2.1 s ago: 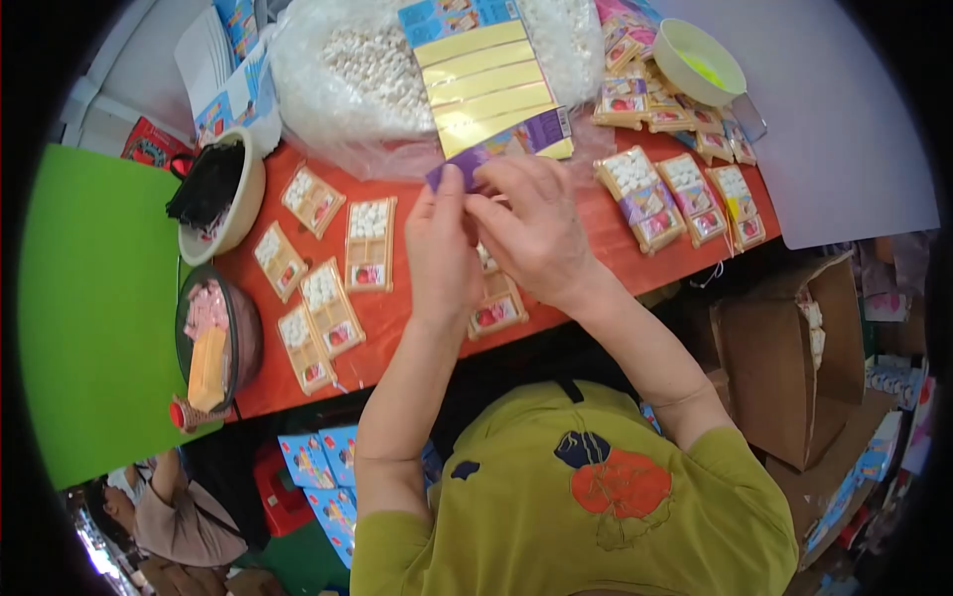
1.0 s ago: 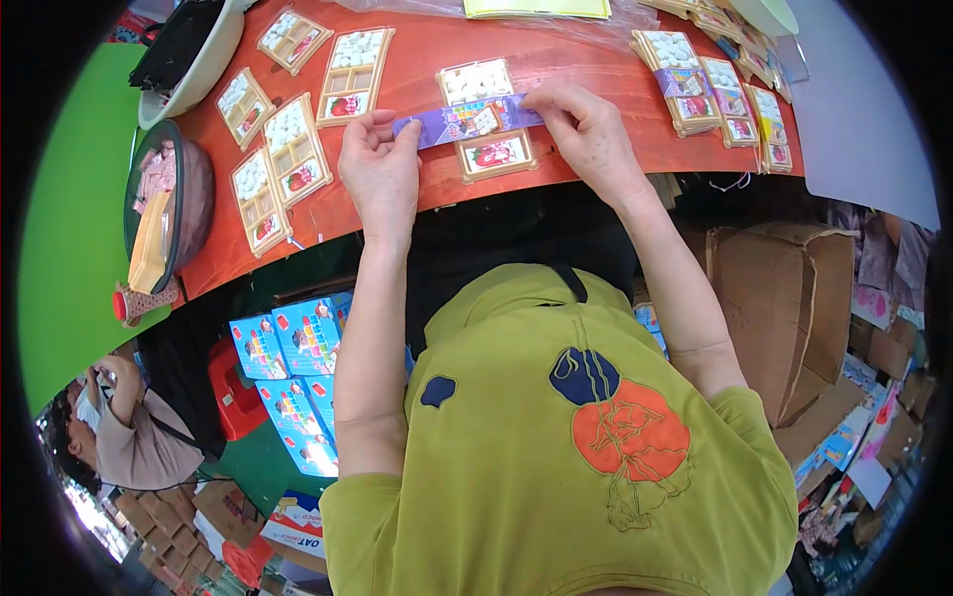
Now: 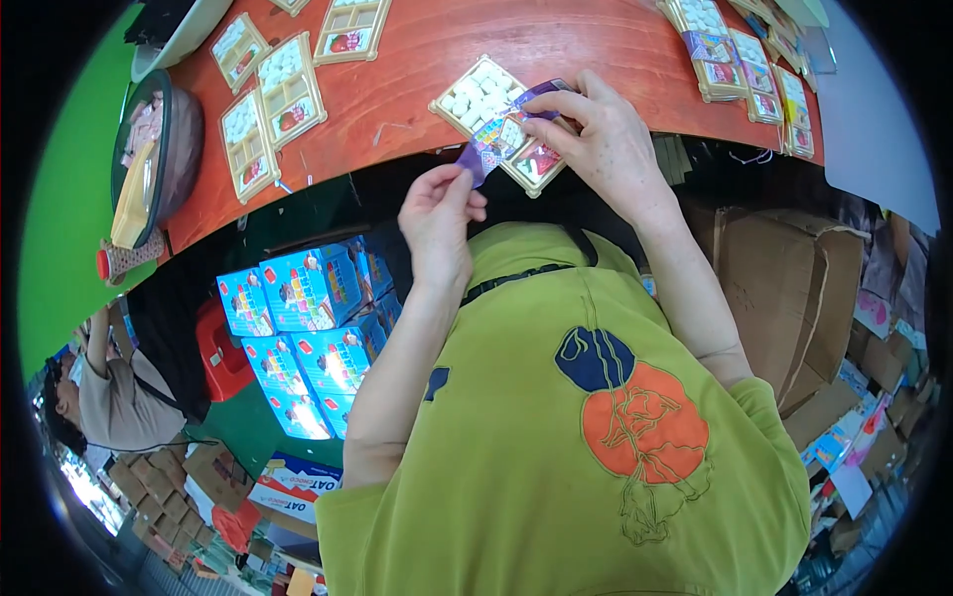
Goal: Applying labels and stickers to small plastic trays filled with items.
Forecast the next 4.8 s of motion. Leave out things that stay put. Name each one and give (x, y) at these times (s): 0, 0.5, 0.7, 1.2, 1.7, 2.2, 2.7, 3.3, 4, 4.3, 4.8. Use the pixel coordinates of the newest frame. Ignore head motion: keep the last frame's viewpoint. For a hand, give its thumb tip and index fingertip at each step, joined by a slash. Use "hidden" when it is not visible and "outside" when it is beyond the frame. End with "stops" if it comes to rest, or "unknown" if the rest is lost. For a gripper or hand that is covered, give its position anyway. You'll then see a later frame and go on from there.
purple label strip: (503, 133) (515, 136) (517, 138) (537, 141) (547, 143) (564, 155) (553, 164) (555, 214) (558, 237) (535, 177) (735, 36)
small tray of white candies: (503, 127) (510, 132) (512, 130) (533, 144) (546, 146) (562, 155) (543, 157) (526, 235) (558, 260) (521, 201) (730, 31)
left hand: (467, 169)/(461, 166) (488, 150)/(488, 139) (491, 147)/(490, 136) (520, 154)/(522, 138) (538, 142)/(534, 125) (538, 164)/(561, 144) (542, 179)/(547, 152) (533, 250)/(544, 211) (568, 274)/(581, 235) (546, 196)/(544, 154) (547, 72)/(534, 35)
right hand: (537, 125)/(539, 104) (543, 136)/(546, 113) (544, 138)/(551, 116) (558, 143)/(567, 119) (570, 144)/(574, 122) (579, 158)/(586, 133) (564, 183)/(576, 135) (613, 225)/(598, 216) (586, 238)/(587, 218) (580, 197)/(576, 175) (746, 40)/(756, 29)

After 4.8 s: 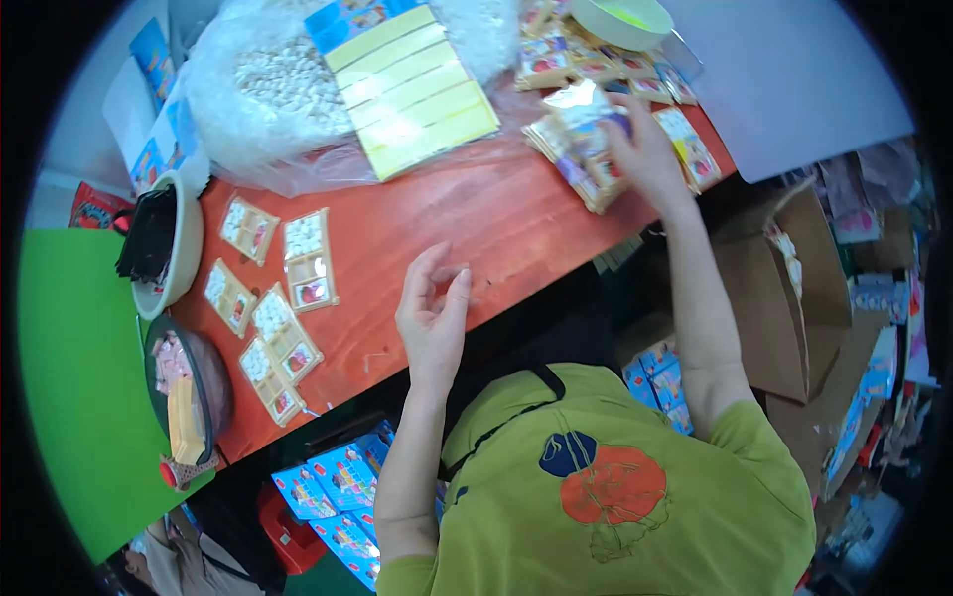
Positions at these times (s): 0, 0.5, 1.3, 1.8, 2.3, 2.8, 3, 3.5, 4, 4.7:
purple label strip: (599, 125) (612, 128) (632, 132) stops
small tray of white candies: (591, 127) (622, 121) (630, 133) stops
yellow label backing sheet: (405, 83) (400, 77) (391, 105) (388, 113) (388, 110) (397, 98) (398, 96) (422, 192) stops
blue label strip: (372, 25) (372, 25) (365, 42) (364, 45) (372, 47) outside outside (368, 257) (317, 423) (356, 322)
small tray of white candies: (308, 259) (308, 259) (308, 259) (308, 259) (308, 259) (308, 259) (308, 259) (308, 259) (321, 274) (401, 293)
left hand: (463, 273)/(442, 243) (349, 95)/(339, 88) (320, 82)/(323, 79) (323, 82)/(325, 78) (326, 86)/(330, 83) (318, 80)/(317, 84) (331, 75)/(313, 74) (309, 297)/(321, 278) (276, 457)/(279, 441) (311, 360)/(302, 352)
right hand: (609, 122)/(614, 100) (621, 111)/(623, 97) (328, 74)/(321, 69) (332, 78)/(325, 75) (336, 78)/(337, 76) outside outside (373, 280)/(360, 278) (297, 256)/(297, 224) (391, 260)/(374, 231)

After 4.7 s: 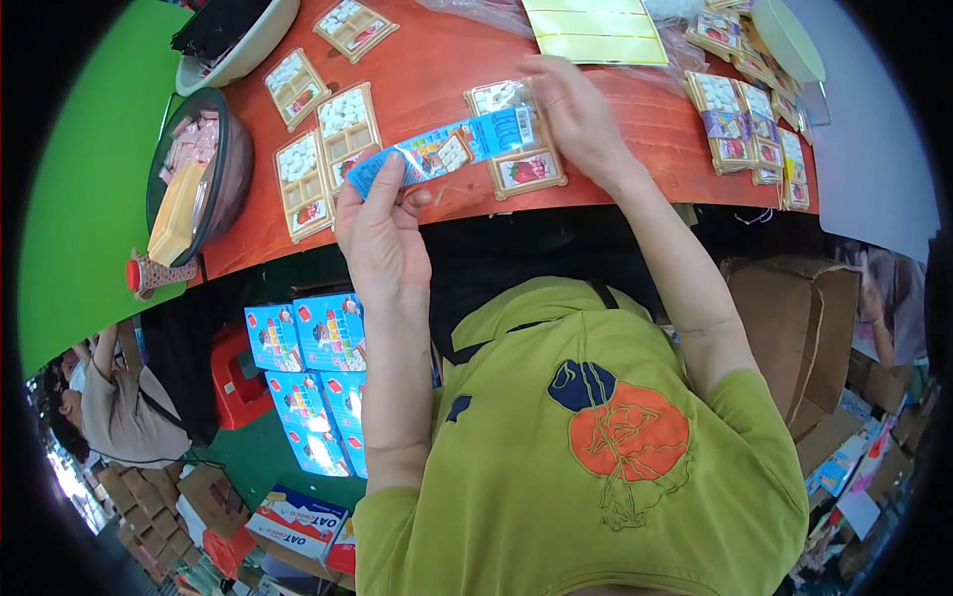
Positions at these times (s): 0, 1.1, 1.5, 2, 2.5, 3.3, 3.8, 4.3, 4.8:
blue label strip: (442, 150) (506, 142) (503, 190) (505, 209) (518, 219) (523, 234) (553, 261) (570, 258) (591, 289)
small tray of white candies: (515, 139) (515, 139) (510, 180) (507, 200) (513, 210) (515, 222) (538, 242) (533, 229) (591, 320)
left hand: (387, 160)/(375, 150) (460, 144)/(444, 133) (463, 204)/(447, 197) (471, 230)/(457, 235) (492, 236)/(490, 225) (520, 228)/(528, 218) (541, 264)/(539, 231) (523, 273)/(510, 232) (572, 334)/(564, 303)
right hand: (523, 101)/(515, 68) (546, 128)/(539, 118) (550, 178)/(529, 169) (553, 184)/(528, 184) (559, 190)/(533, 194) (579, 191)/(541, 197) (609, 208)/(591, 179) (613, 237)/(597, 218) (633, 283)/(636, 268)

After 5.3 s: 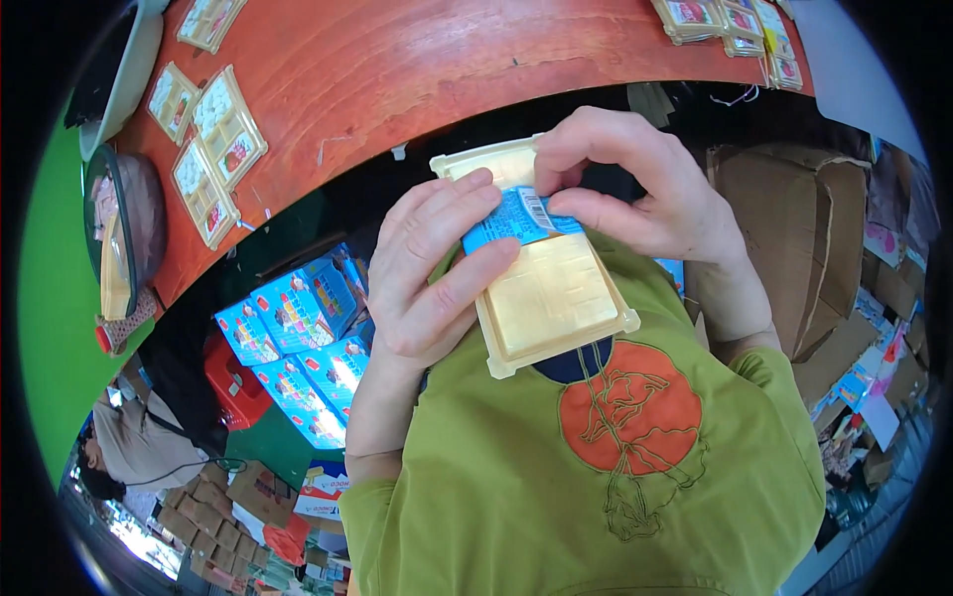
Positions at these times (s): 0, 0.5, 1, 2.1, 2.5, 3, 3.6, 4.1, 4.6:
blue label strip: (517, 222) (550, 70) outside outside stops
small tray of white candies: (533, 256) (502, 49) outside stops
blue label strip: hidden hidden hidden hidden hidden hidden hidden (154, 311) (180, 286)
small tray of white candies: (228, 127) (228, 127) (228, 127) (228, 127) (228, 127) (228, 127) (228, 127) (242, 142) (334, 105)
left hand: (515, 267)/(510, 238) (508, 112)/(472, 61) (362, 45)/(355, 30) unknown
right hand: (560, 208)/(546, 191) (586, 56)/(579, 10) outside unknown

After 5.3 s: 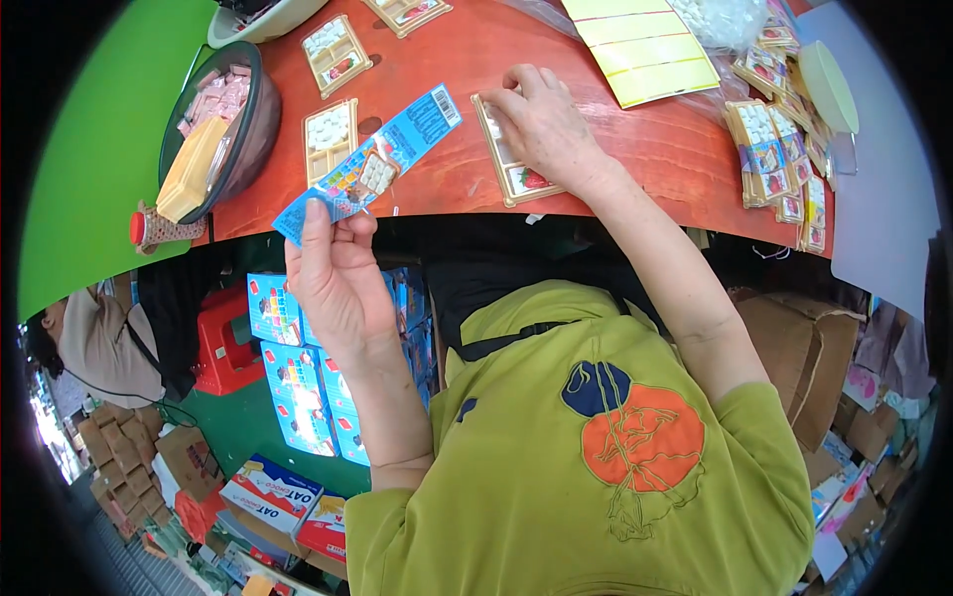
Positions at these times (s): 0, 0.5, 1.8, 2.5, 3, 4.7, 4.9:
blue label strip: (372, 165) (438, 151) (510, 206) (561, 193) (559, 203) (574, 276) (561, 266)
small tray of white candies: (514, 149) (531, 157) (525, 191) (561, 187) (545, 198) (569, 307) (574, 302)
left hand: (303, 206)/(310, 196) (370, 167)/(373, 164) (480, 220)/(484, 215) (499, 199)/(530, 183) (537, 200)/(549, 187) (581, 308)/(587, 283) (577, 299)/(580, 274)
right hand: (505, 111)/(490, 92) (531, 105)/(518, 58) (564, 192)/(551, 177) (606, 181)/(600, 135) (587, 193)/(586, 141) (612, 291)/(606, 272) (595, 296)/(592, 270)

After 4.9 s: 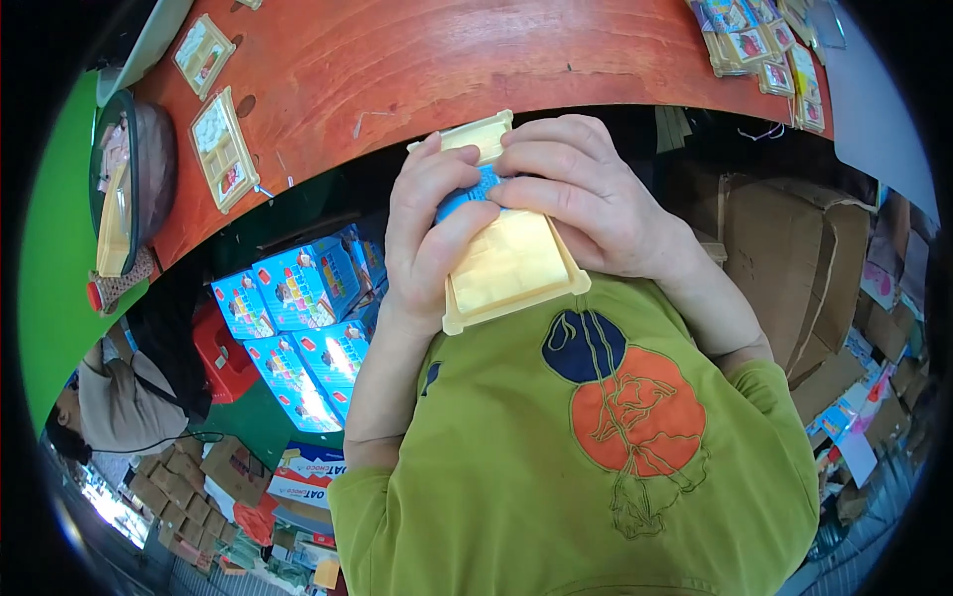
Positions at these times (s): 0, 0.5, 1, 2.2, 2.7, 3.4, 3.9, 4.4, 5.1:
small tray of white candies: (733, 27) (733, 27) (733, 27) (630, 13) outside outside outside outside hidden
blue label strip: (472, 191) outside outside outside hidden hidden hidden hidden hidden
small tray of white candies: (499, 231) outside outside outside hidden hidden hidden hidden hidden
small tray of white candies: (225, 149) (225, 149) (225, 149) (264, 120) (274, 97) (332, 91) (358, 94) stops
left hand: (504, 225)/(490, 196) (445, 120)/(418, 82) (362, 110)/(350, 96) (289, 120)/(250, 124) (288, 105)/(256, 104) (376, 113)/(345, 87) (272, 101)/(278, 79) unknown
right hand: (527, 216)/(505, 187) (712, 6)/outside outside (623, 34)/outside outside (401, 64)/(379, 47) outside outside unknown

